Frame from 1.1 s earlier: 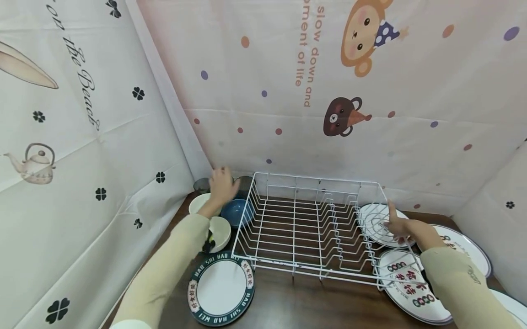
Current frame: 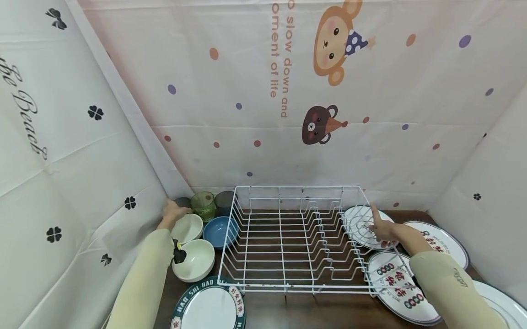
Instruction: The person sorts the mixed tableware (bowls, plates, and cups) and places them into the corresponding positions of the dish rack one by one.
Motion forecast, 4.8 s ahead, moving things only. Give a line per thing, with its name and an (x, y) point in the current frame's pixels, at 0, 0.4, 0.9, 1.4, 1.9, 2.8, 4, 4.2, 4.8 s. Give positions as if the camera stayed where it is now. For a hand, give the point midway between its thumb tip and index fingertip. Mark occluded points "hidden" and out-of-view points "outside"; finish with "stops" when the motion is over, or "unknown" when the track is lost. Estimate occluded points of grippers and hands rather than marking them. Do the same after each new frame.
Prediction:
small gray glass cup: (182, 203) (179, 200) (182, 191) (212, 187) (242, 198) (269, 222) (281, 227) (282, 228) (301, 230)
left hand: (180, 206) (178, 205) (178, 189) (213, 189) (244, 199) (271, 222) (280, 229) (280, 230) (245, 230)
right hand: (376, 216) (377, 216) (377, 215) (376, 216) (367, 211) (313, 214) (298, 221) (299, 221) (311, 218)

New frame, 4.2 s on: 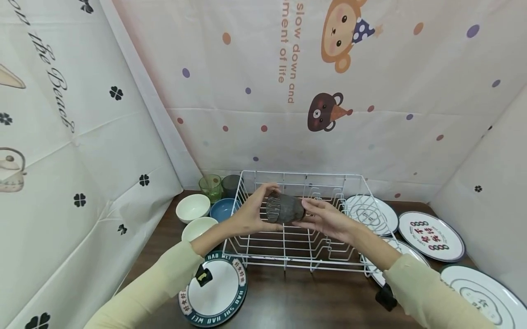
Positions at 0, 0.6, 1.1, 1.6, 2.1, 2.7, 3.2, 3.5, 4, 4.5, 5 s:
small gray glass cup: (285, 208) (302, 212) (299, 198) (289, 179) (291, 181) (298, 187) stops
left hand: (283, 209) (250, 211) (238, 209) stops
right hand: (302, 203) (312, 201) (305, 188) (292, 168) (293, 171) (300, 181) (299, 183) (296, 184) (297, 186) (304, 178) (353, 175)

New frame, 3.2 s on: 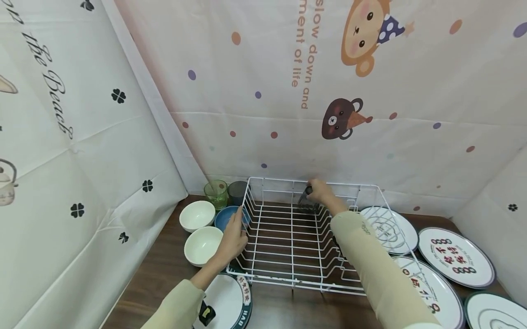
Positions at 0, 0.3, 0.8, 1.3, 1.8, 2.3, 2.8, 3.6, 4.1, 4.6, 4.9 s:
left hand: (242, 221) (242, 221) (243, 221) (242, 221) (243, 222) (245, 224) (244, 223) (239, 202) (215, 189) (219, 189) (221, 191)
right hand: (310, 192) (307, 193) (308, 195) (316, 188) (370, 187) (400, 214) (398, 214) (398, 216) (396, 216) stops

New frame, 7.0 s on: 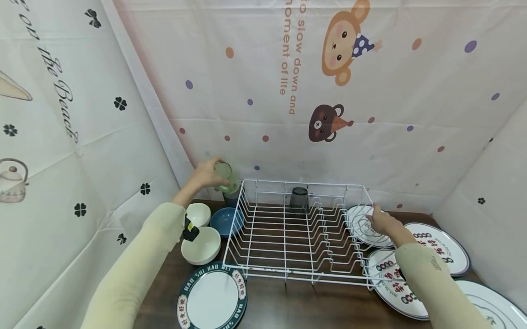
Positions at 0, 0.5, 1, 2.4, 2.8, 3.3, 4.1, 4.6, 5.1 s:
green glass cup: (226, 176) (251, 178) (285, 194) (304, 201) (293, 193) (279, 195) (276, 199) stops
left hand: (227, 173) (253, 177) (278, 191) (242, 218) (235, 224) stops
right hand: (377, 211) (362, 188) (317, 192) (318, 192) (302, 183) (278, 186) (273, 194) stops

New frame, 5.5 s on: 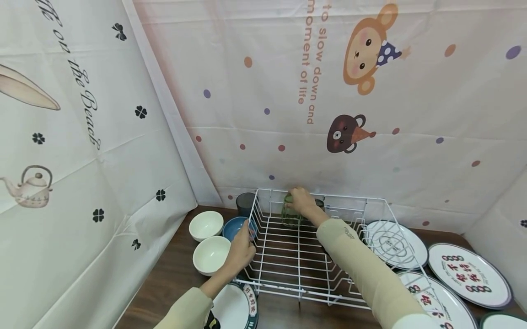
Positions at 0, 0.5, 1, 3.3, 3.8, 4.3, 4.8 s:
large dark gray glass cup: (246, 204) (246, 204) (246, 204) (249, 204) (250, 203) (247, 201) (237, 193)
left hand: (249, 235) (249, 234) (249, 235) (246, 202) (249, 202) (248, 199) (238, 189)
right hand: (288, 202) (295, 199) (363, 191) (404, 229) stops

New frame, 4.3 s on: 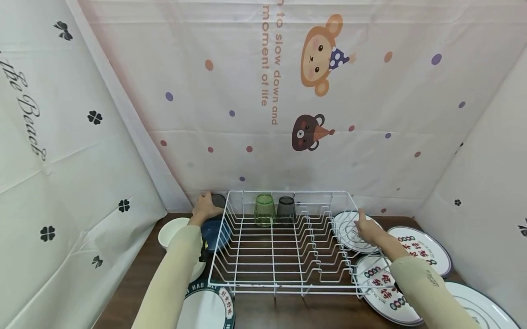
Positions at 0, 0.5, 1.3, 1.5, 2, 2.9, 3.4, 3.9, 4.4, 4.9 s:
large dark gray glass cup: (217, 204) (206, 196) (249, 201) (266, 211) (276, 219) (276, 225) (281, 220) (292, 212) (281, 207) (258, 212)
left hand: (218, 202) (207, 192) (251, 203) (267, 212) (277, 222) (275, 227) (265, 220) (227, 230) (221, 239) (221, 235)
right hand: (363, 217) (364, 215) (334, 200) (311, 203) (294, 207) (291, 216) (298, 214) (311, 204) (295, 195) (263, 199)

